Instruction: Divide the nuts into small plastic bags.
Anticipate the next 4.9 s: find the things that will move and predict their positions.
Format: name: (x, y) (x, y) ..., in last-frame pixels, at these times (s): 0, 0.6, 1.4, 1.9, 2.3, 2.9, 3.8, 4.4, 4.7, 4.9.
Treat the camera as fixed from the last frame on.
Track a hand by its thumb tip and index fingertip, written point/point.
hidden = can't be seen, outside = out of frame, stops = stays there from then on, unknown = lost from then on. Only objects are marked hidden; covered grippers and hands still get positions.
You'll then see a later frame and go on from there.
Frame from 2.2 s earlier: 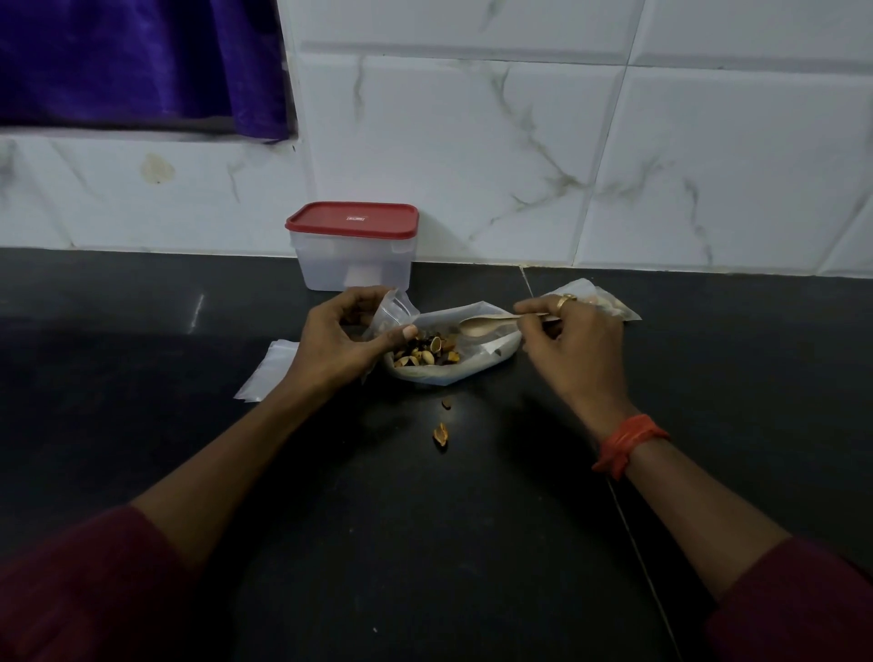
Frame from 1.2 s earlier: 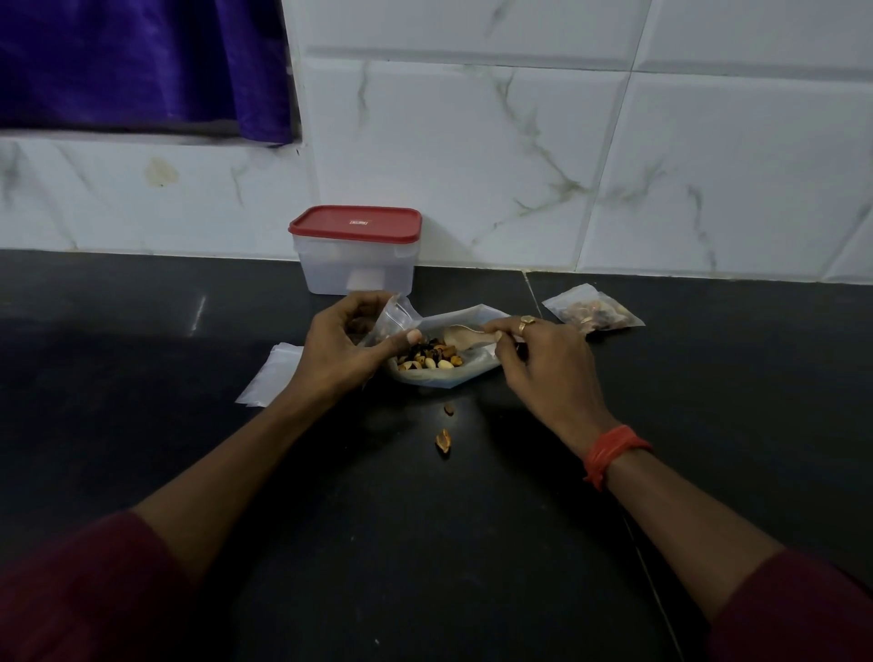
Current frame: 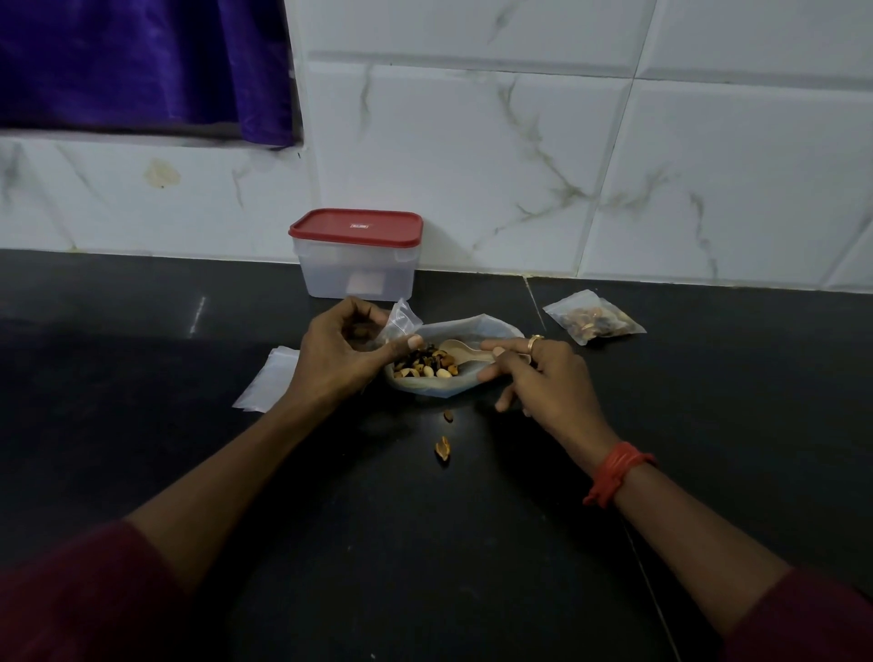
wooden spoon: (480, 355) (467, 358) (464, 365) (471, 350) (464, 319) (449, 315) (464, 350) (460, 355) stops
small clear zip bag with nuts: (394, 326) (394, 328) (394, 329) (394, 328) (394, 328) (391, 325) (356, 323) (442, 361) (509, 389) (504, 385)
left hand: (416, 341)/(391, 322) (415, 344)/(389, 316) (416, 343)/(394, 317) (418, 345)/(390, 318) (418, 347)/(388, 311) (414, 345)/(385, 307) (345, 293)/(360, 285) (424, 317)/(452, 316) (423, 317)/(443, 315) (443, 323)/(454, 310)
right hand: (502, 347)/(483, 341) (493, 354)/(475, 346) (491, 357)/(471, 357) (504, 350)/(484, 347) (502, 325)/(481, 315) (471, 334)/(466, 283) (497, 360)/(464, 346) (471, 340)/(475, 332) (523, 360)/(519, 352) (508, 363)/(505, 358)

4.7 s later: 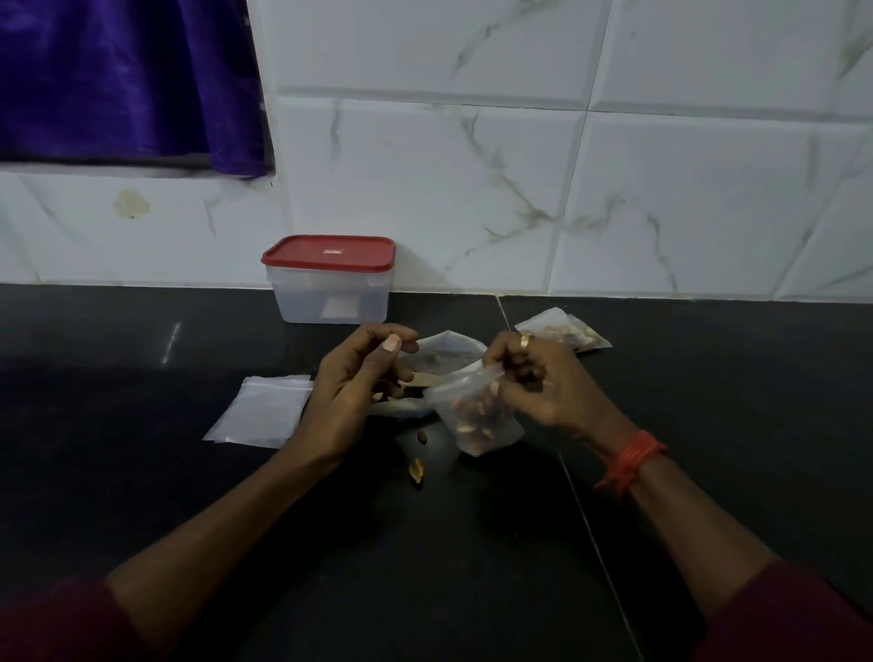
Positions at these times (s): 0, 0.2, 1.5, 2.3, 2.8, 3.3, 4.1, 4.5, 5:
small clear zip bag with nuts: (475, 411) (471, 407) (441, 397) (426, 379) (415, 349) (526, 322) (538, 334) stops
small clear zip bag: (261, 411) (261, 411) (261, 411) (261, 411) (261, 411) (261, 411) (261, 411) (265, 418) (375, 318)
left hand: (392, 342)/(413, 339) (410, 348)/(422, 335) (438, 378)/(435, 374) (405, 345)/(404, 341) (377, 329)/(378, 326) (357, 313)/(330, 288) (294, 368)/(306, 362) (288, 395)/(287, 377) (352, 324)/(350, 306)
right hand: (491, 380)/(487, 372) (477, 384)/(474, 378) (444, 379)/(451, 372) (457, 357)/(472, 363) (429, 395)/(428, 367) (536, 329)/(549, 348) (421, 413)/(414, 396) (428, 414)/(420, 389) (451, 371)/(451, 342)

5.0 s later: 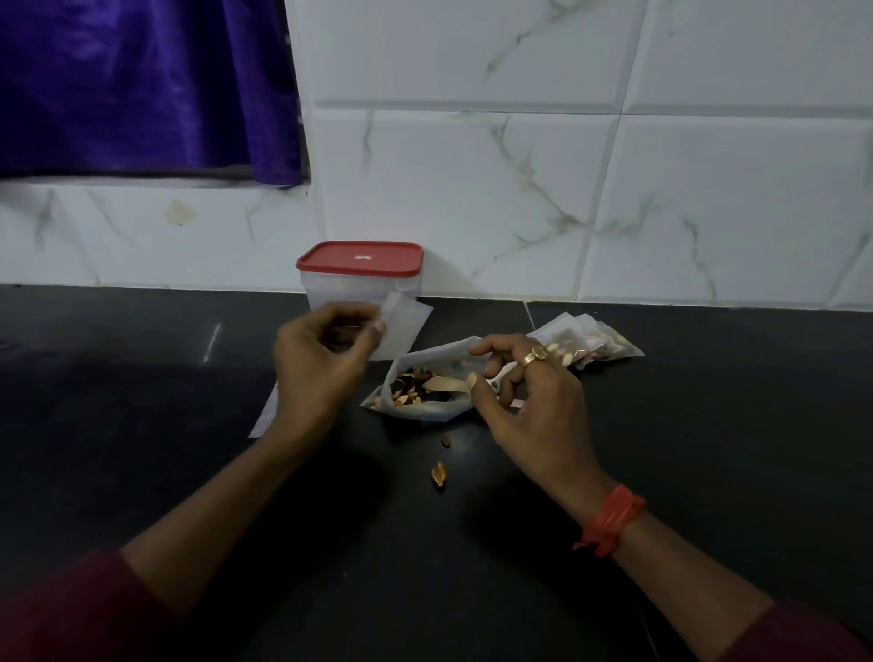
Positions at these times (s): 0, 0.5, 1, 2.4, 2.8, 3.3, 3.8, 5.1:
small clear zip bag: (396, 325) (462, 363) (459, 379) (466, 369) (465, 371) (471, 376) (450, 391) (396, 365)
left hand: (379, 328)/(377, 311) (450, 381)/(445, 354) (447, 386)/(448, 373) (422, 362)/(423, 346) (418, 357)/(423, 345) (420, 353)/(420, 325) (463, 420)/(452, 342) (418, 345)/(419, 329)
right hand: (475, 376)/(475, 347) (448, 391)/(462, 353) (473, 380)/(477, 364) (496, 379)/(481, 376) (491, 387)/(479, 385) (461, 391)/(472, 372) (479, 368)/(466, 375) (474, 382)/(458, 365)

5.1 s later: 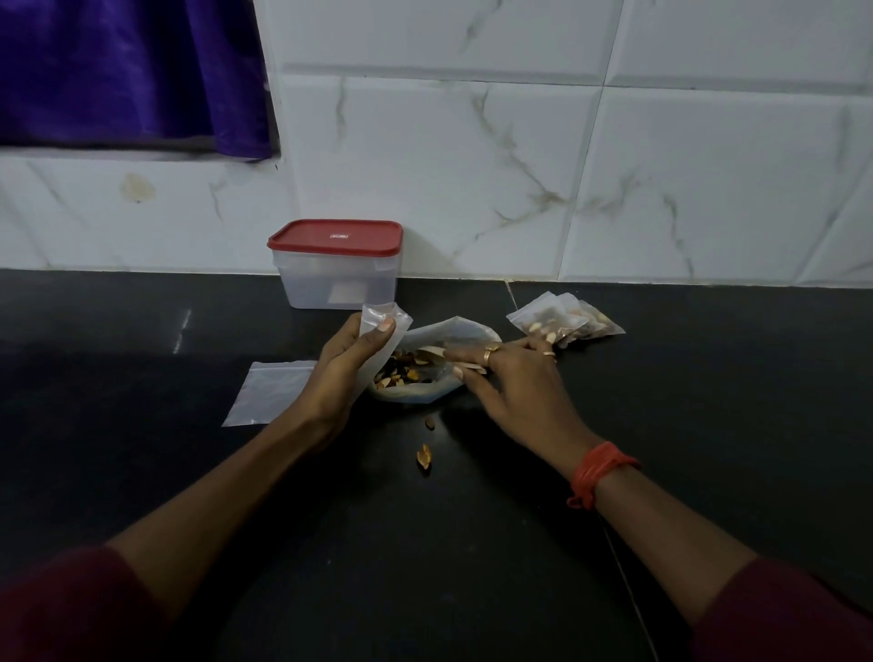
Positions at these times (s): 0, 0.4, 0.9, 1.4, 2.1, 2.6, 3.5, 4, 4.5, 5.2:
wooden spoon: (457, 362) (466, 358) (463, 363) (459, 358) (473, 364) (466, 374) (449, 383) (463, 363) (452, 352) (480, 330)
small clear zip bag: (378, 341) (382, 339) (382, 337) (384, 336) (369, 328) (375, 350) (373, 349) (376, 354) (384, 360) (360, 340)
left hand: (399, 326)/(401, 310) (395, 336)/(404, 315) (401, 340)/(400, 316) (399, 341)/(401, 317) (403, 344)/(379, 299) (403, 366)/(396, 331) (392, 365)/(392, 330) (405, 370)/(388, 327) (411, 383)/(402, 327) (381, 332)/(373, 309)
right hand: (458, 363)/(441, 345) (468, 351)/(462, 345) (465, 359)/(459, 356) (467, 352)/(458, 342) (479, 349)/(471, 345) (475, 368)/(466, 364) (472, 375)/(458, 374) (496, 352)/(483, 357) (468, 343)/(452, 338) (500, 325)/(490, 318)

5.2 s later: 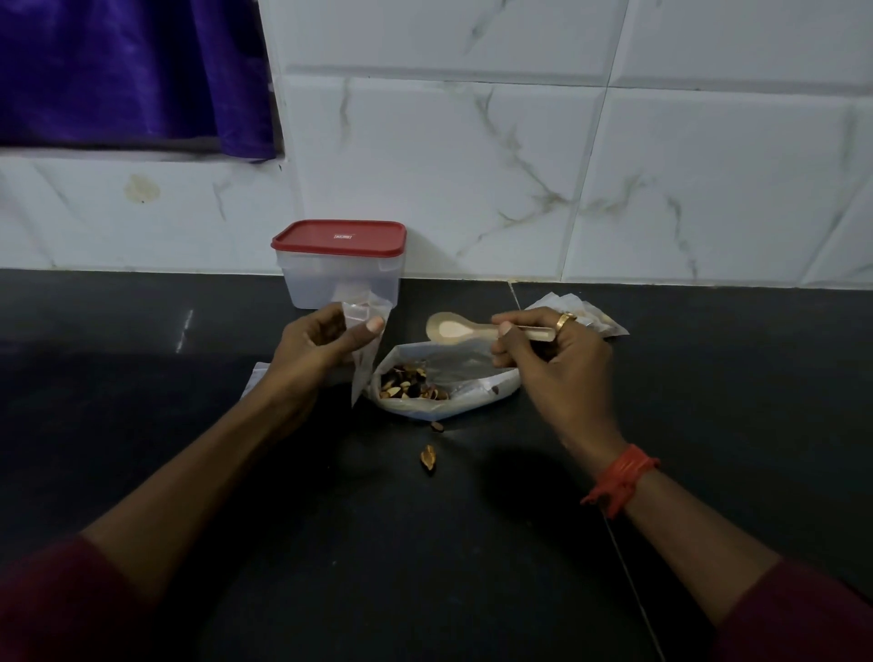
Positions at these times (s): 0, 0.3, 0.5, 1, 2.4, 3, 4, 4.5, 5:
wooden spoon: (484, 330) (486, 368) (483, 376) (459, 381) (453, 383) (459, 350) (459, 349) (446, 387) (442, 378)
small clear zip bag: (364, 340) (374, 352) (373, 353) (376, 354) (374, 353) (383, 359) (358, 341) (344, 335) (367, 348)
left hand: (385, 332)/(377, 310) (395, 363)/(387, 322) (393, 364)/(388, 322) (396, 365)/(391, 330) (394, 365)/(390, 331) (409, 376)/(398, 328) (376, 334)/(370, 310) (357, 319)/(358, 299) (384, 354)/(382, 323)
right hand: (505, 326)/(495, 318) (487, 358)/(485, 360) (481, 363)/(479, 366) (473, 369)/(463, 371) (480, 373)/(463, 376) (497, 347)/(477, 346) (485, 354)/(467, 337) (473, 374)/(451, 370) (467, 373)/(442, 359)

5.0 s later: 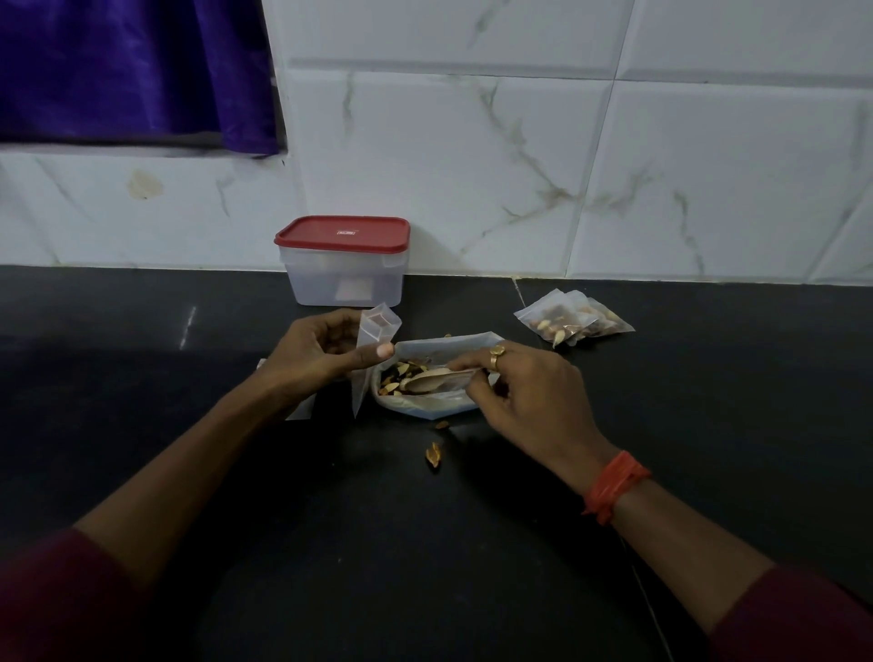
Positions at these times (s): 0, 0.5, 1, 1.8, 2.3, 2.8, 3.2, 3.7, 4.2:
wooden spoon: (447, 375) (448, 353) (443, 359) (467, 365) (462, 366) (469, 366) (461, 375) (459, 378) (447, 384)
right hand: (472, 370)/(447, 356) (481, 360)/(458, 343) (471, 366)/(450, 354) (488, 356)/(471, 351) (482, 361)/(458, 350) (489, 354)/(471, 353) (477, 362)/(468, 375) (481, 358)/(477, 385) (470, 368)/(450, 375)

